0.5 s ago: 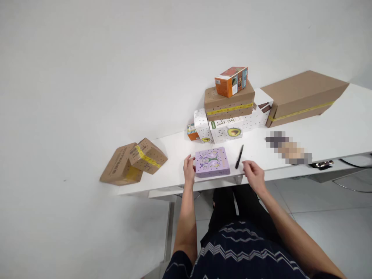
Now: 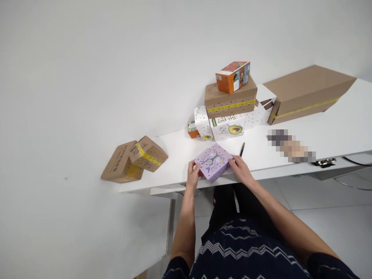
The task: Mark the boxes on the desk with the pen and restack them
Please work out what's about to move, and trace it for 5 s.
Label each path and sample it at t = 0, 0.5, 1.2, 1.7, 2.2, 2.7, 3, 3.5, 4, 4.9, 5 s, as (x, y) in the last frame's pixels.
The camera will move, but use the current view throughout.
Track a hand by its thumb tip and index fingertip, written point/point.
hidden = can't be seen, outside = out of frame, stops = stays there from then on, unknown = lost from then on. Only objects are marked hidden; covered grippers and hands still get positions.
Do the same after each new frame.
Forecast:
purple patterned box: (214, 162) (218, 162) (217, 157) (217, 160) (218, 161) (217, 158) (220, 157) (222, 158) stops
left hand: (199, 163)/(198, 163) (208, 169)/(206, 165) (207, 169)/(206, 162) (208, 174)/(208, 169) (203, 166)/(204, 161) (208, 170)/(205, 158) (212, 174)/(208, 163) (212, 169)/(211, 168) (212, 168)/(210, 160) (232, 161)/(232, 154) (230, 161)/(231, 154)
right hand: (230, 159)/(227, 156) (230, 159)/(230, 152) (228, 165)/(227, 152) (231, 171)/(230, 160) (238, 163)/(231, 163) (232, 164)/(229, 155) (234, 169)/(231, 161) (239, 169)/(233, 164) (245, 155)/(242, 155) (230, 146)/(231, 144) (231, 145)/(232, 146)

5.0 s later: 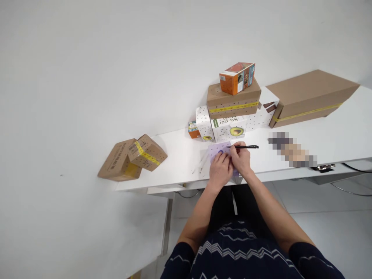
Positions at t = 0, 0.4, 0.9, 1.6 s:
right hand: (232, 147)/(232, 147) (230, 147)/(229, 148) (229, 147)/(228, 148) (248, 153)/(244, 146)

